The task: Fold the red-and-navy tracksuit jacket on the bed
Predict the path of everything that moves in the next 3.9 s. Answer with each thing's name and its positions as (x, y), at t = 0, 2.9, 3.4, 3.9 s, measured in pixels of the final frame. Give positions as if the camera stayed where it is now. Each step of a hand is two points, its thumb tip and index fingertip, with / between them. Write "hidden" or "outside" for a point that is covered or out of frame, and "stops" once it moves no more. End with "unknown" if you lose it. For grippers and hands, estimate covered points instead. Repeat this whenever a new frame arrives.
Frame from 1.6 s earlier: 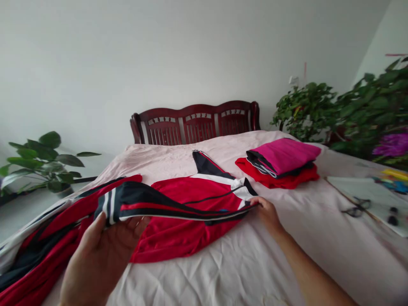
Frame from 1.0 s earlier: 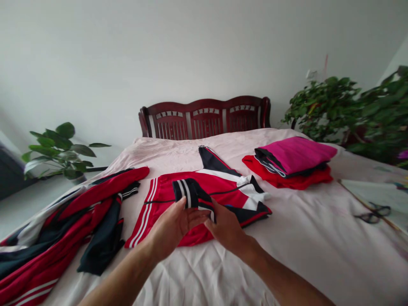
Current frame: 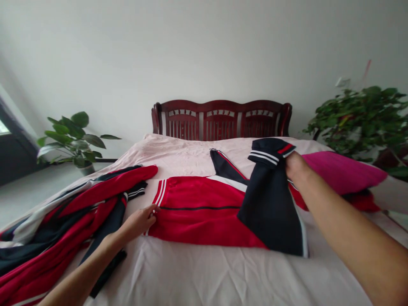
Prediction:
red-and-navy tracksuit jacket: (222, 211) (210, 209) stops
right hand: (272, 146)/(264, 145) (282, 223)/(272, 220) (282, 229)/(274, 222) (292, 230)/(279, 226)

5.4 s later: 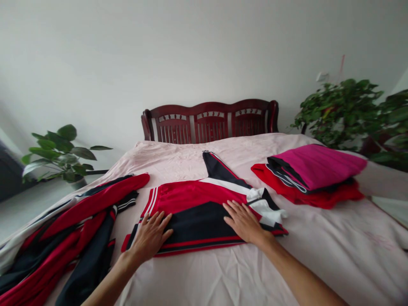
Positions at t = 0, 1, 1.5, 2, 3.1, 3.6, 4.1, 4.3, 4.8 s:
red-and-navy tracksuit jacket: (204, 213) (200, 216) (209, 235) (211, 232) (206, 229) (210, 229) (211, 229) (210, 228) (216, 228)
left hand: (170, 229)/(172, 215) (149, 221)/(144, 210) (145, 225)/(143, 213) (182, 214)/(180, 201) (162, 202)/(163, 194) (155, 214)/(157, 218) (186, 221)/(190, 212) (195, 226)/(199, 217) (202, 190)/(215, 197)
right hand: (226, 219)/(224, 205) (267, 219)/(251, 217) (269, 248)/(251, 227) (228, 208)/(225, 197) (233, 180)/(236, 180) (250, 183)/(248, 183) (239, 182)/(241, 186) (232, 181)/(233, 182) (232, 190)/(220, 188)

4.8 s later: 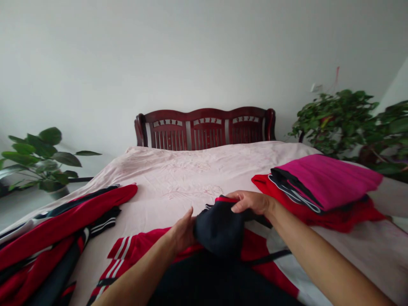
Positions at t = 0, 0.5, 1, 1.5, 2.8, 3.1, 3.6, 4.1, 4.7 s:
red-and-navy tracksuit jacket: (214, 263) (213, 266) (215, 266) (213, 272) hidden (210, 270) (203, 275) (203, 275) (205, 283)
left hand: (196, 208)/(211, 217) (158, 227)/(164, 221) (139, 243)/(142, 230) (130, 239)/(128, 238) (186, 269)/(191, 250) outside/(226, 273) (147, 252)/(154, 233) (147, 247)/(154, 228) (152, 253)/(157, 235)
right hand: (234, 213)/(218, 208) (260, 227)/(257, 226) unknown

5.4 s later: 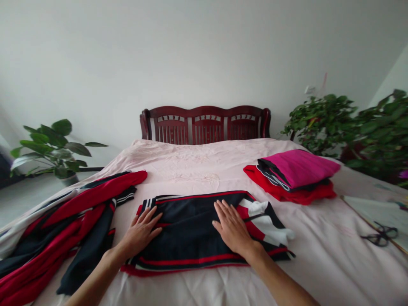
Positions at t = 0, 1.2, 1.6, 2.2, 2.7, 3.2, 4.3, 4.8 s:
left hand: (159, 227)/(162, 213) (134, 214)/(136, 207) (167, 214)/(167, 202) (166, 216)/(167, 204) (166, 216)/(167, 203) (166, 215)/(167, 203) (137, 220)/(139, 228) unknown
right hand: (216, 221)/(215, 205) (222, 221)/(224, 208) (225, 217)/(225, 207) (237, 195)/(242, 190) (225, 226)/(224, 210) (249, 232)/(247, 218) stops

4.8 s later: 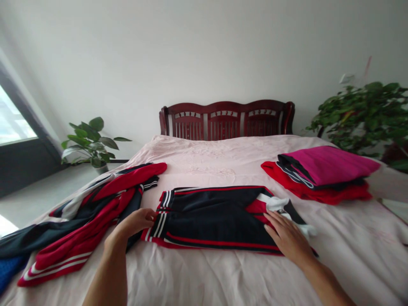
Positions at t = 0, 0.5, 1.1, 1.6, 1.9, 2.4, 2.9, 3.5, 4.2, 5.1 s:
right hand: (266, 225)/(263, 213) (266, 225)/(264, 213) (237, 209)/(239, 205) (243, 207)/(241, 204) (243, 207)/(241, 205) (245, 207)/(243, 204) (224, 213)/(224, 201) (234, 208)/(239, 198) stops

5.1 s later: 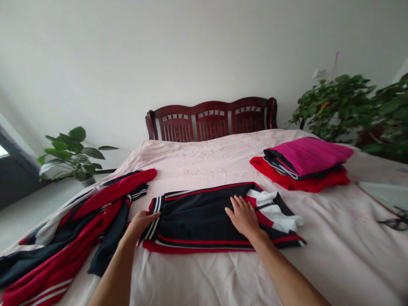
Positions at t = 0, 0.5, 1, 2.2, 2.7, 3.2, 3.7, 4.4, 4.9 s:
red-and-navy tracksuit jacket: (215, 217) (219, 217) (229, 219) (247, 216) (244, 217) (204, 228) stops
left hand: (161, 212)/(154, 217) (170, 203)/(165, 198) (198, 204)/(198, 194) (234, 235)/(237, 223) (222, 211)/(220, 207) unknown
right hand: (229, 208)/(231, 197) (182, 194)/(179, 194) (197, 201)/(196, 197) (264, 201)/(264, 190) unknown

